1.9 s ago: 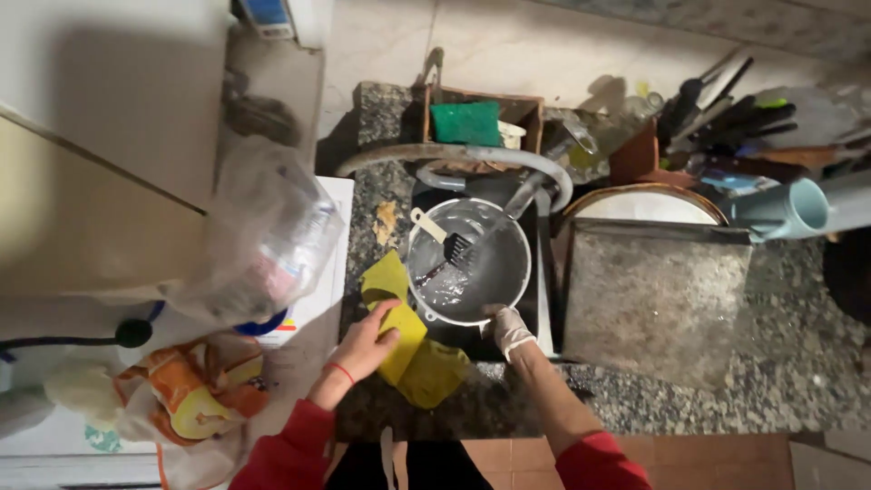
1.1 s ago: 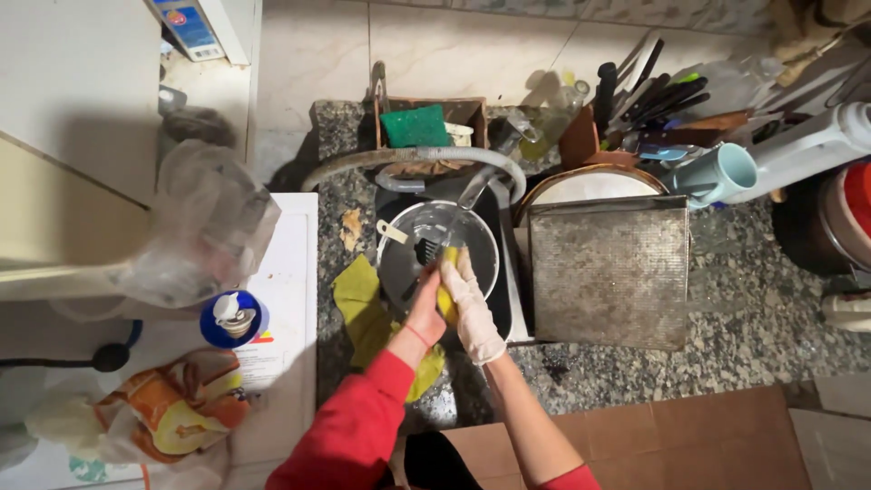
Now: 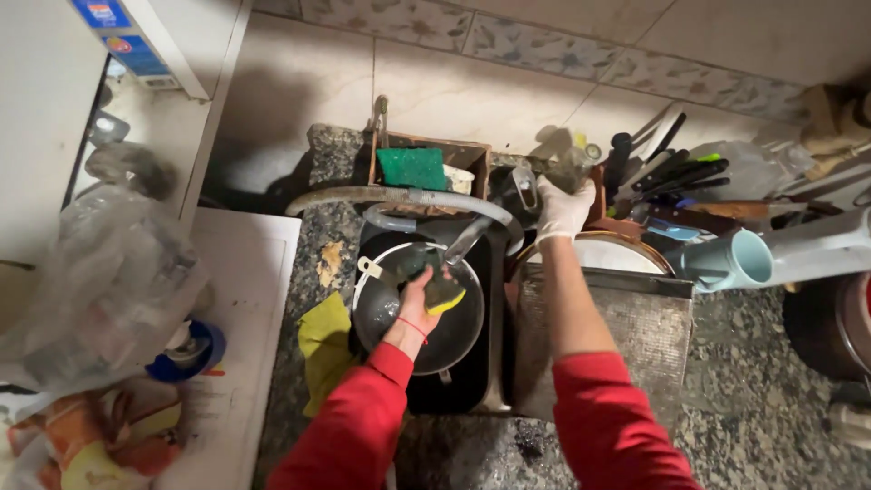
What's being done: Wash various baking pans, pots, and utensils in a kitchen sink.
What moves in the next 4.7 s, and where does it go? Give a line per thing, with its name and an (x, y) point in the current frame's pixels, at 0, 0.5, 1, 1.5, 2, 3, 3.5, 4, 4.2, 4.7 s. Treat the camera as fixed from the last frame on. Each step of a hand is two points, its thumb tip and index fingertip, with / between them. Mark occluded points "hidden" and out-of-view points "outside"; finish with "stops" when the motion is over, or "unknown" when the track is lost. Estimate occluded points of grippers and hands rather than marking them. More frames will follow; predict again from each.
yellow and green sponge: (438, 286) (431, 293) (420, 323) (420, 316) (433, 321) (425, 308) (430, 310) (445, 278) (449, 271) (451, 283)
yellow dish soap bottle: (569, 174) (541, 198) (651, 246) (511, 272) (505, 292) (578, 173) (574, 172) (560, 172) stops
left hand: (430, 265)/(445, 266) (419, 275)/(426, 281) (390, 279)/(429, 294) (394, 279)/(433, 297) (410, 280)/(450, 296) (399, 273)/(436, 283) (405, 275)/(438, 284) (422, 241)/(447, 254) (433, 233)/(449, 241) (445, 253)/(443, 249)
right hand: (545, 172)/(575, 166) (529, 186)/(571, 152) (501, 248)/(486, 230) (482, 260)/(483, 247) (478, 293)/(487, 294) (555, 178)/(582, 161) (553, 174)/(583, 174) (540, 187)/(538, 186) (539, 188)/(539, 183) (481, 259)/(464, 252)

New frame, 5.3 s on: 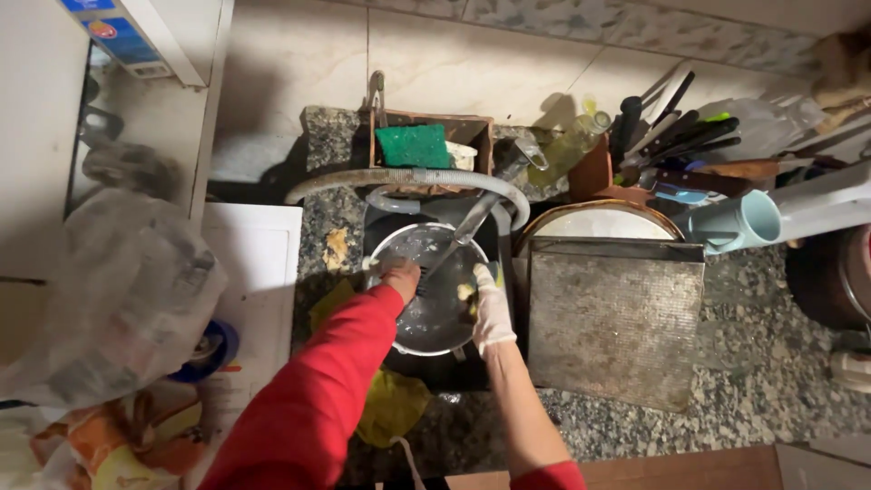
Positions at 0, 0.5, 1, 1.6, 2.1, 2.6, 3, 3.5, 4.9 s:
yellow and green sponge: (482, 293) (460, 295) (423, 285) (449, 292) (428, 295) (455, 291) (400, 313) (429, 278) (426, 297)
black slotted spatula with cream handle: (395, 274) (401, 329) (396, 354) (407, 359) (402, 369) (405, 359) (391, 369) (402, 367) (398, 374)
left hand: (409, 278)/(409, 270) (404, 344)/(396, 307) (405, 364)/(400, 323) (404, 381)/(402, 335) (411, 383)/(411, 341) (402, 374)/(412, 362) (406, 374)/(408, 339) (406, 379)/(404, 335) (406, 387)/(407, 344)
right hand: (479, 264)/(466, 271) (457, 294)/(471, 268) (417, 307)/(420, 278) (447, 253)/(443, 270) (407, 298)/(419, 278) (482, 248)/(467, 262) (381, 312)/(411, 272) (402, 291)/(416, 276) (396, 295)/(423, 266)

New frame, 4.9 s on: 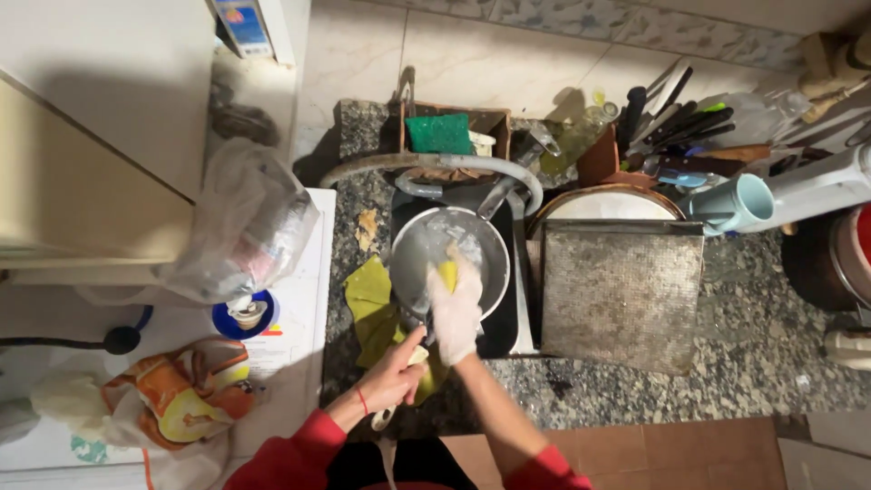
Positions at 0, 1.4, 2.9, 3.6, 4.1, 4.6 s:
yellow and green sponge: (448, 275) (494, 275) (466, 273) (468, 273) (493, 287) (507, 290)
black slotted spatula with cream handle: (415, 354) (336, 308) stops
metal fork with dark handle: hidden hidden (461, 289) (354, 312) (357, 298) (357, 298)
left hand: (423, 365)/(424, 325) (503, 398)/(499, 392) (452, 302)/(451, 316) (351, 334)/(345, 324) (435, 290)/(427, 272) (468, 262)/(461, 250)
right hand: (419, 273)/(445, 246) (524, 249)/(508, 243) (474, 241)/(458, 246) (455, 255)/(457, 255) (483, 261)/(478, 262) (495, 264)/(490, 255)

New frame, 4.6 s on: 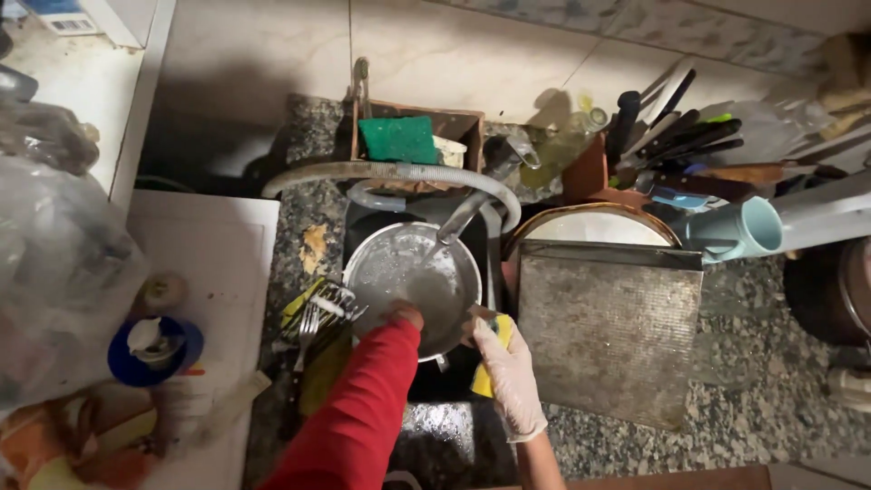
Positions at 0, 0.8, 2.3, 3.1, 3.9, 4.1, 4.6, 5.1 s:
yellow and green sponge: (493, 354) (492, 337) (494, 364) (456, 342) (437, 366) (453, 357) (448, 342) (458, 357)
gray spiral dough hook: hidden (438, 317) (431, 315) (429, 366) (423, 313) (433, 330) (418, 369) (442, 363)
left hand: (453, 295)/(446, 280) (429, 298)/(429, 314) (412, 288)/(422, 299) (445, 434)/(421, 408) (397, 322)/(416, 334) (425, 349)/(433, 358) (416, 438)/(410, 414) (450, 402)/(439, 401)
right hand: (480, 323)/(475, 309) (506, 308)/(487, 293) (485, 325)/(487, 307) (450, 274)/(440, 302) (467, 309)/(431, 311) (477, 299)/(448, 312) (426, 299)/(433, 326) (489, 313)/(449, 331)

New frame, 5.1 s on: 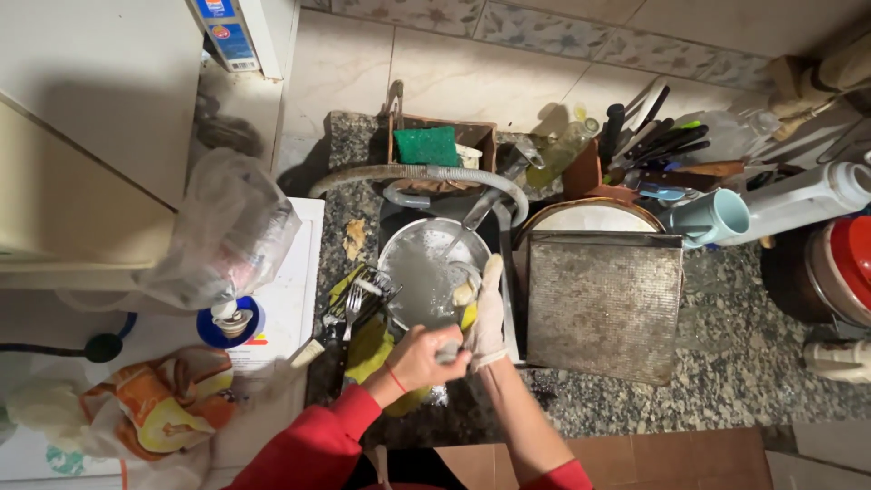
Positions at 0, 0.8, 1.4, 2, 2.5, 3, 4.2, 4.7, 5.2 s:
yellow and green sponge: (471, 310) (474, 315) (472, 305) (453, 298) (464, 295) (515, 310) (492, 302) (487, 307) (510, 305)
gray spiral dough hook: (456, 320) (446, 333) (438, 276) (443, 269) (453, 289) (458, 284) (468, 286) (466, 297) (479, 271)
left hand: (464, 353)/(454, 354) (440, 380)/(421, 373) (421, 280)/(428, 292) (433, 244)/(469, 256) (459, 260)/(466, 270) (444, 263)/(455, 266) (456, 268)/(453, 289) (459, 268)/(454, 286) (463, 275)/(474, 280)
right hand: (496, 272)/(463, 288) (461, 275)/(457, 297) (480, 262)/(463, 269) (438, 293)/(459, 276) (458, 298)/(473, 290) (515, 275)/(509, 271) (468, 295)/(480, 281) (467, 299)/(479, 283) (554, 279)/(503, 273)

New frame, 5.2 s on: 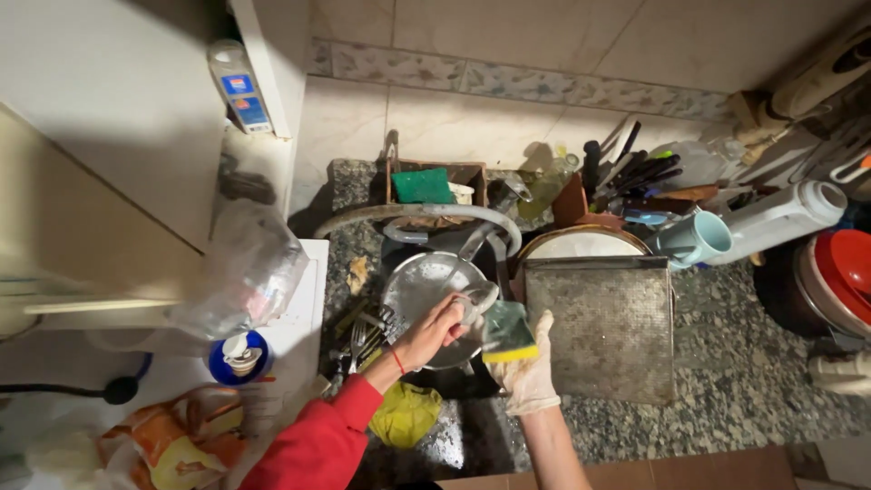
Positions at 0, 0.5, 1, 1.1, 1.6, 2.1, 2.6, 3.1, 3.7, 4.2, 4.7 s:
yellow and green sponge: (508, 333) (511, 318) (512, 328) (514, 334) (507, 340) (486, 370) (484, 329) (487, 319) (491, 329) (490, 393) (499, 408)
gray spiral dough hook: (475, 302) (470, 317) (477, 321) (477, 317) (466, 312) (462, 320) (469, 353) (468, 346) (465, 334) (447, 305) (451, 285)
left hand: (459, 307)/(471, 311) (476, 345)/(479, 328) (471, 344)/(476, 331) (470, 342)/(476, 329) (468, 327)/(470, 326) (437, 312)/(442, 339) (466, 381)/(439, 394) (465, 352)/(450, 372) (458, 338)/(442, 362) (436, 287)/(441, 290) (440, 261)/(450, 264)
right hand: (548, 306)/(498, 303) (496, 305)/(491, 295) (510, 294)/(495, 295) (518, 297)/(501, 299) (496, 320)/(488, 315) (479, 348)/(478, 341) (480, 294)/(472, 305) (485, 287)/(471, 296) (485, 304)/(474, 312) (469, 413)/(492, 354) (496, 324)/(496, 309)

